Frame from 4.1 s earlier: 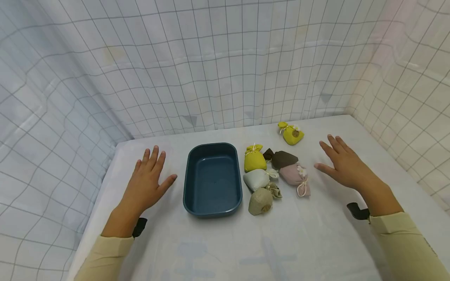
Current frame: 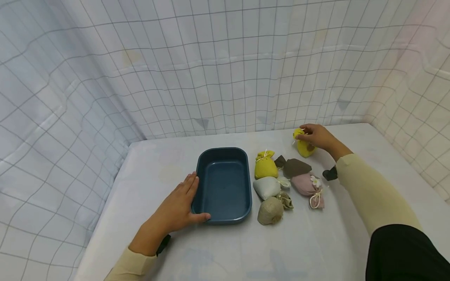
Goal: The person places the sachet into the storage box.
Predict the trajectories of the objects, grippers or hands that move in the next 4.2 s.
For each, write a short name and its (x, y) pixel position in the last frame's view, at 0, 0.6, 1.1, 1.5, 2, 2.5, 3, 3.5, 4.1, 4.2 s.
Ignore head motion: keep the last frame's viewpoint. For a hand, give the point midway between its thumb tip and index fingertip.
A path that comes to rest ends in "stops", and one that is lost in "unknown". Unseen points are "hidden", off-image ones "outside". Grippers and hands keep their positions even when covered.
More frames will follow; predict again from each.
yellow sachet with decoration: (304, 144) (305, 147) (306, 147) (303, 146) (301, 139) (292, 133) (285, 129) (272, 129) (253, 130) (249, 131)
right hand: (289, 132) (290, 134) (291, 133) (292, 131) (290, 125) (281, 118) (274, 114) (262, 113) (241, 114) (236, 115)

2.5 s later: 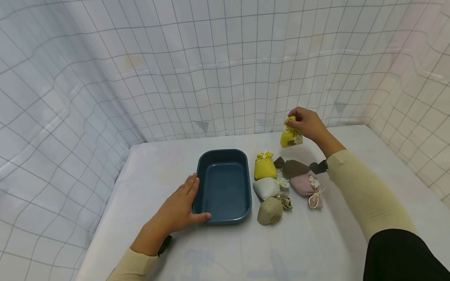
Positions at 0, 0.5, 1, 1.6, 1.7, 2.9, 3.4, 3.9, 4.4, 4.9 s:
yellow sachet with decoration: (290, 134) (283, 130) (271, 131) (253, 132) (249, 133) (217, 151) (215, 159) stops
right hand: (280, 120) (272, 116) (260, 116) (241, 116) (236, 117) (203, 134) (202, 144) (202, 147) (202, 142) (211, 131)

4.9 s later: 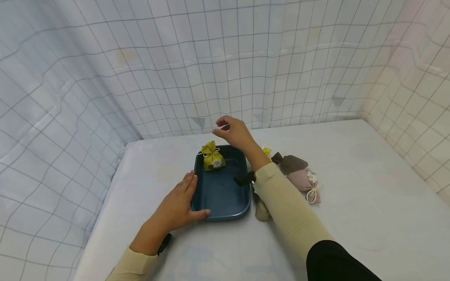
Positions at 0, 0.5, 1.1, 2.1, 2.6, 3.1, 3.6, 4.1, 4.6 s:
plain yellow sachet: (267, 152) (267, 152) (267, 152) (267, 152) (267, 152) (259, 164) (259, 164) (260, 165) (262, 167)
right hand: (207, 128) (230, 124) (245, 133) (249, 150) (249, 152) stops

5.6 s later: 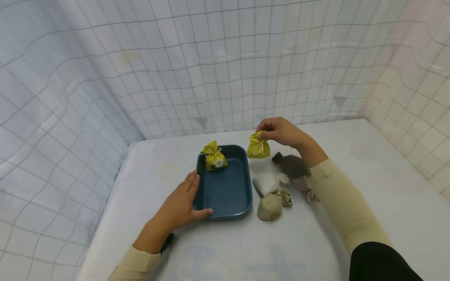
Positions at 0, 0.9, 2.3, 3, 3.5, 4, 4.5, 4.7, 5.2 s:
plain yellow sachet: (258, 147) (234, 146) (232, 161) stops
right hand: (250, 136) (223, 133) (219, 147) (223, 138) (243, 135) (274, 137) (296, 148) (299, 154) (304, 165)

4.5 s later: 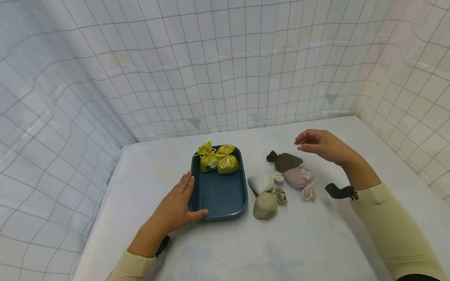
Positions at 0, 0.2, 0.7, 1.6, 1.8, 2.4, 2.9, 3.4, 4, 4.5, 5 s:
beige sachet: (266, 205) (266, 205) (266, 205) (266, 205) (266, 205) (266, 205) (266, 204) (264, 204) (256, 206) (258, 202) (259, 194)
right hand: (289, 146) (293, 152) (297, 163) (280, 184) (277, 189) (272, 194) (269, 195) (268, 193) (259, 188) (254, 184) (256, 177)

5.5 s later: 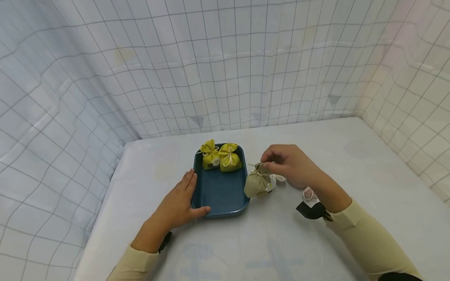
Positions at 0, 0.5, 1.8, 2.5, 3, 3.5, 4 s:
beige sachet: (257, 183) (240, 175) (209, 166) (210, 172) stops
right hand: (257, 165) (237, 155) (201, 148) (198, 156) (203, 152) (224, 147) (245, 142)

